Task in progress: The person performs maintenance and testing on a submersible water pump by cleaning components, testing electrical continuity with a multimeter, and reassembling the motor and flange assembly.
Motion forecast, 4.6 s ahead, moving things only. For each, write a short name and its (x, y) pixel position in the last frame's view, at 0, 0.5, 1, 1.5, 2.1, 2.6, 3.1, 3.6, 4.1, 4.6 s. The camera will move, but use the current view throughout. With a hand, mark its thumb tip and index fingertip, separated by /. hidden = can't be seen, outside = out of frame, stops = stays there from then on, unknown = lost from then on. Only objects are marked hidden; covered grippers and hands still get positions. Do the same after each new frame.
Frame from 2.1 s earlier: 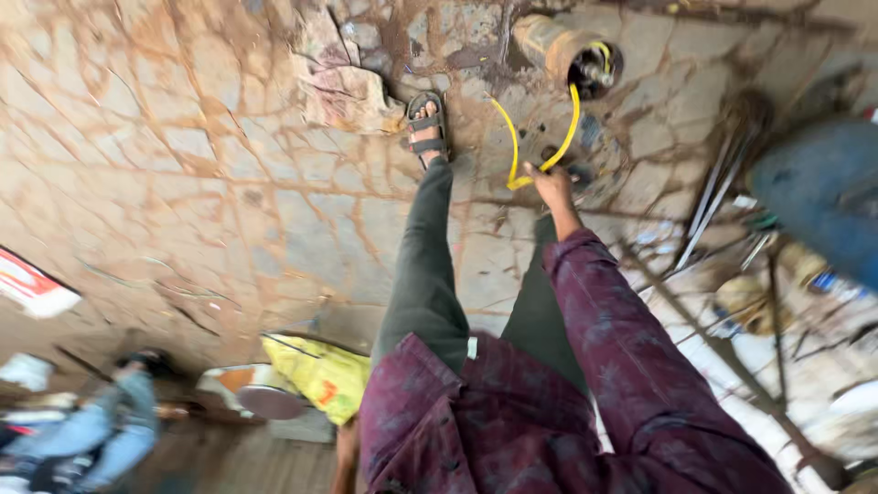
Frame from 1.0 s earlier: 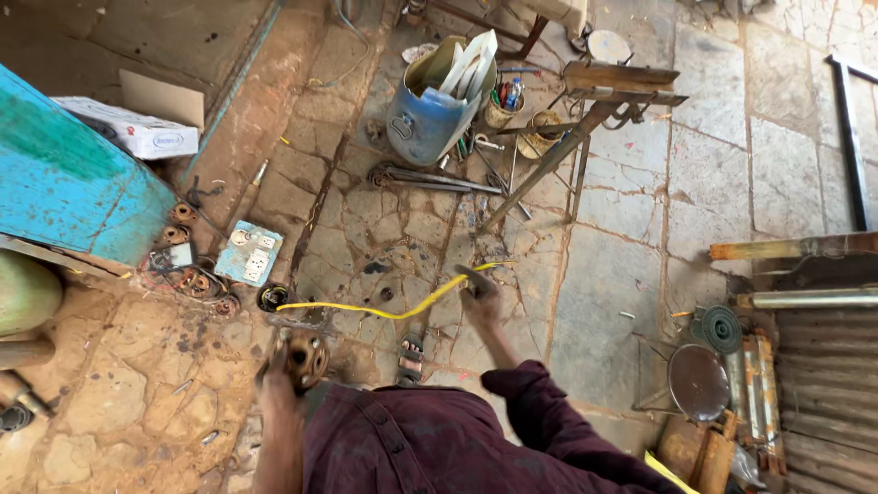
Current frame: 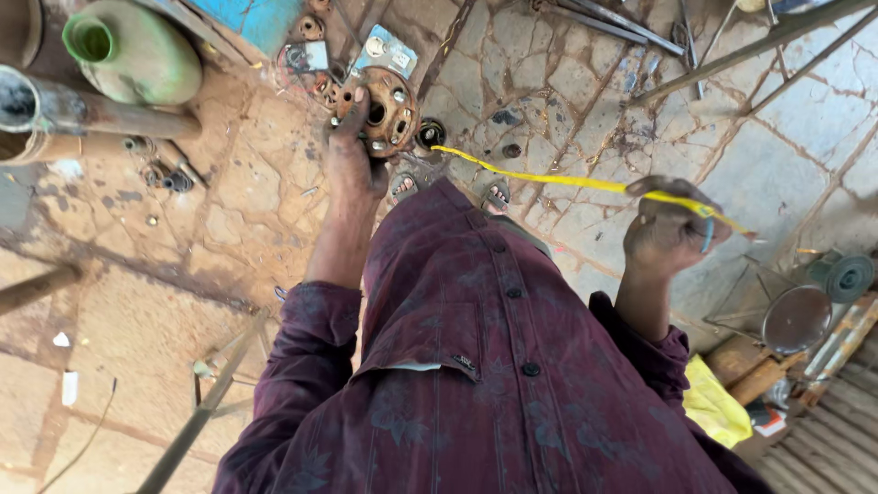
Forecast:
yellow flat cable: (576, 181) (489, 209) (500, 187) (533, 188) (559, 268) (507, 219) (482, 206) (482, 257) (491, 289) (493, 291)
rusty flange with red sleeve: (381, 114) (414, 125) (432, 127) (378, 155) (416, 204) (424, 196) stops
left hand: (362, 95)/(377, 84) (385, 104)/(415, 96) (419, 105)/(413, 82) (364, 138)/(360, 115) (417, 198)/(408, 195) (426, 216)/(430, 206) (428, 224)/(432, 221) (481, 204)/(483, 210) (499, 232)/(499, 239) (502, 259)/(505, 266)
right hand: (680, 216)/(656, 191) (560, 207)/(534, 196) (586, 185)/(563, 181) (701, 171)/(659, 176) (594, 303)/(589, 307) (501, 229)/(505, 226) (477, 213)/(474, 220) (485, 284)/(481, 293) (485, 337)/(479, 345) (481, 331)/(474, 334)

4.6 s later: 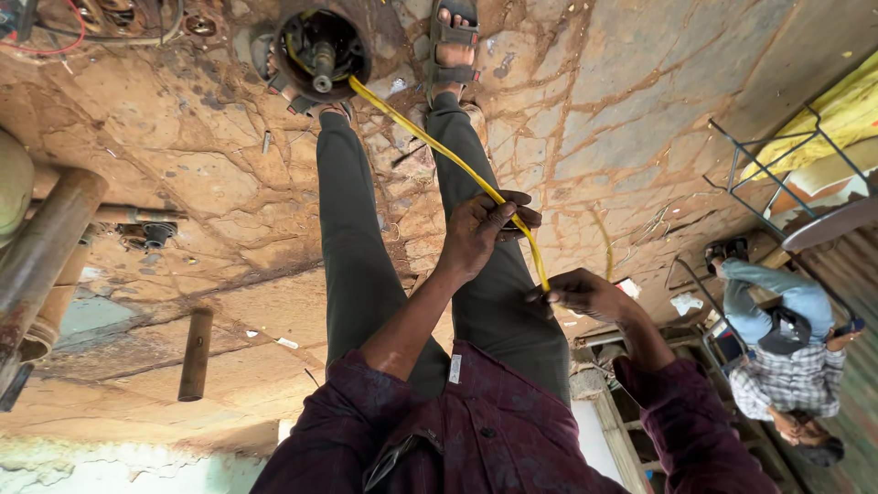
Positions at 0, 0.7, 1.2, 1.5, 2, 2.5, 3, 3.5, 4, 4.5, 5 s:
yellow flat cable: (530, 240) (539, 228) (527, 220) (497, 194) (407, 219) (336, 224) (225, 179) (285, 212) (433, 217) outside outside
rusty flange with red sleeve: (321, 80) (321, 80) (321, 80) (321, 80) (321, 80) hidden hidden hidden (540, 200) (574, 327) (584, 339)
left hand: (509, 205)/(523, 201) (509, 181)/(513, 176) (493, 176)/(494, 171) (517, 219)/(510, 206) (493, 280)/(488, 270) (430, 265)/(428, 261) (287, 228)/(287, 219) (313, 250)/(323, 250) (389, 250)/(393, 250) outside (481, 473)/outside
right hand: (547, 297)/(539, 300) (558, 274)/(547, 295) (579, 277)/(577, 287) (583, 278)/(585, 275) (574, 303)/(571, 305) (470, 271)/(467, 263) (384, 111)/(388, 107) (359, 84)/(369, 84) (556, 202)/(542, 195) (630, 282)/(590, 276) (641, 289)/(600, 291)

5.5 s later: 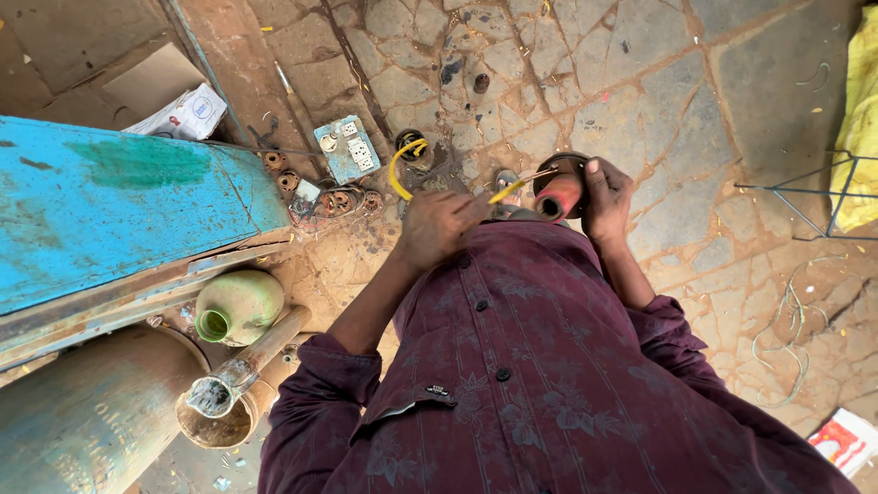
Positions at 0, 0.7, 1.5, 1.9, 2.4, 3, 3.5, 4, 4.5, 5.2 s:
yellow flat cable: (395, 182) (398, 190) (387, 177) (395, 167) (408, 157) (410, 154) (387, 141) (392, 116) (405, 98) (407, 97)
rusty flange with red sleeve: (562, 189) (551, 186) (549, 197) (543, 193) (548, 183) (533, 182) (528, 177) (524, 182) stops
left hand: (480, 213)/(493, 194) (485, 212)/(488, 193) (462, 229)/(484, 203) (480, 204)/(488, 187) (490, 200)/(493, 190) (475, 192)/(484, 179) (484, 180)/(494, 165) (514, 165)/(514, 155) (509, 162)/(503, 157) (519, 162)/(507, 155)
right hand: (591, 160)/(582, 181) (578, 161)/(576, 184) (579, 175)/(577, 187) (571, 165)/(567, 181) (578, 157)/(558, 168) (564, 156)/(567, 168) (563, 150)/(570, 161) (556, 147)/(560, 161) (570, 146)/(571, 169) (564, 149)/(551, 152)

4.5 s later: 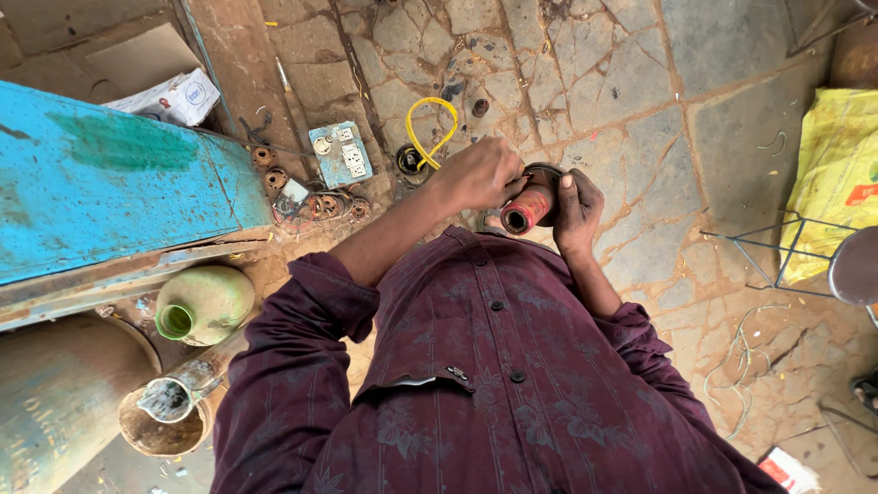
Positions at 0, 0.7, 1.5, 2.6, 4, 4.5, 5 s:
yellow flat cable: (413, 115) (415, 115) (393, 150) (397, 155) (403, 133) (392, 137) (394, 136)
rusty flange with red sleeve: (535, 199) (529, 200) (544, 197) (527, 194) (516, 188) (496, 193) (470, 186)
left hand: (506, 185)/(501, 179) (515, 186)/(504, 178) (520, 190)/(509, 184) (510, 179)/(498, 172) (468, 189)/(467, 188) (469, 208)/(487, 180) (473, 207)/(455, 147)
right hand: (566, 175)/(563, 196) (560, 177)/(546, 179) (585, 175)/(546, 172) (559, 175)/(546, 183) (546, 160)/(545, 178) (508, 165)/(525, 181) (510, 145)/(513, 164)

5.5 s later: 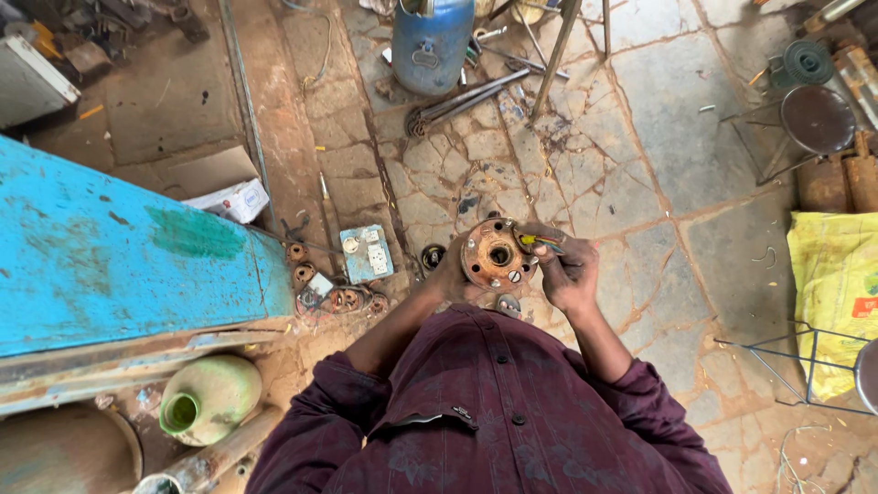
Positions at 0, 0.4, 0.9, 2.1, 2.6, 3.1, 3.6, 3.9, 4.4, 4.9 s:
yellow flat cable: (528, 240) (546, 258) (553, 266) (480, 276) (483, 274) (496, 289) (542, 264) (531, 268) (534, 262) (530, 255)
rusty flange with red sleeve: (498, 255) (507, 265) (479, 277) (478, 289) (458, 263) (461, 262) (461, 268) (458, 262) stops
left hand: (496, 288)/(501, 229) (522, 301)/(511, 247) (495, 295)/(476, 255) (484, 305)/(474, 272) (459, 277)/(454, 252) (465, 273)/(457, 249) (461, 282)/(456, 256) (462, 274)/(454, 253) (463, 273)/(454, 251) (457, 280)/(451, 249)
right hand: (536, 245)/(532, 238) (557, 265)/(549, 262) (651, 292)/(649, 296) (497, 291)/(514, 290) (495, 291)/(509, 293) (504, 302)/(523, 305) (488, 296)/(505, 305) (485, 291)/(505, 299) (484, 287)/(504, 295) (483, 283)/(503, 289)

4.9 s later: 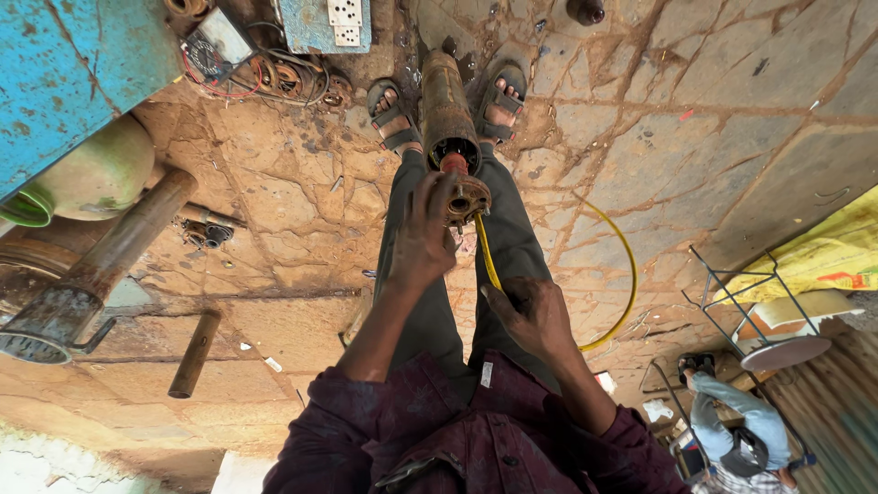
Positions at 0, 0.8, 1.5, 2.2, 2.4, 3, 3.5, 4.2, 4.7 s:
yellow flat cable: (598, 340) (594, 340) (579, 340) (517, 258) (507, 242) stops
rusty flange with red sleeve: (461, 198) (461, 191) (451, 169) (456, 170) (452, 167) (446, 168) (434, 160) (430, 160) (428, 157)
left hand: (444, 227)/(453, 171) (444, 212)/(451, 168) (437, 196)/(443, 141) (432, 194)/(454, 137) (447, 202)/(429, 138) (433, 171)/(411, 151) (416, 158)/(408, 152) (404, 156)/(407, 158) (404, 154)/(407, 156)
right hand: (488, 289)/(515, 310) (484, 291)/(510, 305) (480, 291)/(506, 308) (528, 205)/(516, 213) (496, 177)/(497, 164) (461, 162)/(473, 133) (446, 146)/(457, 140) (441, 140)/(448, 148) (433, 139)/(441, 143)

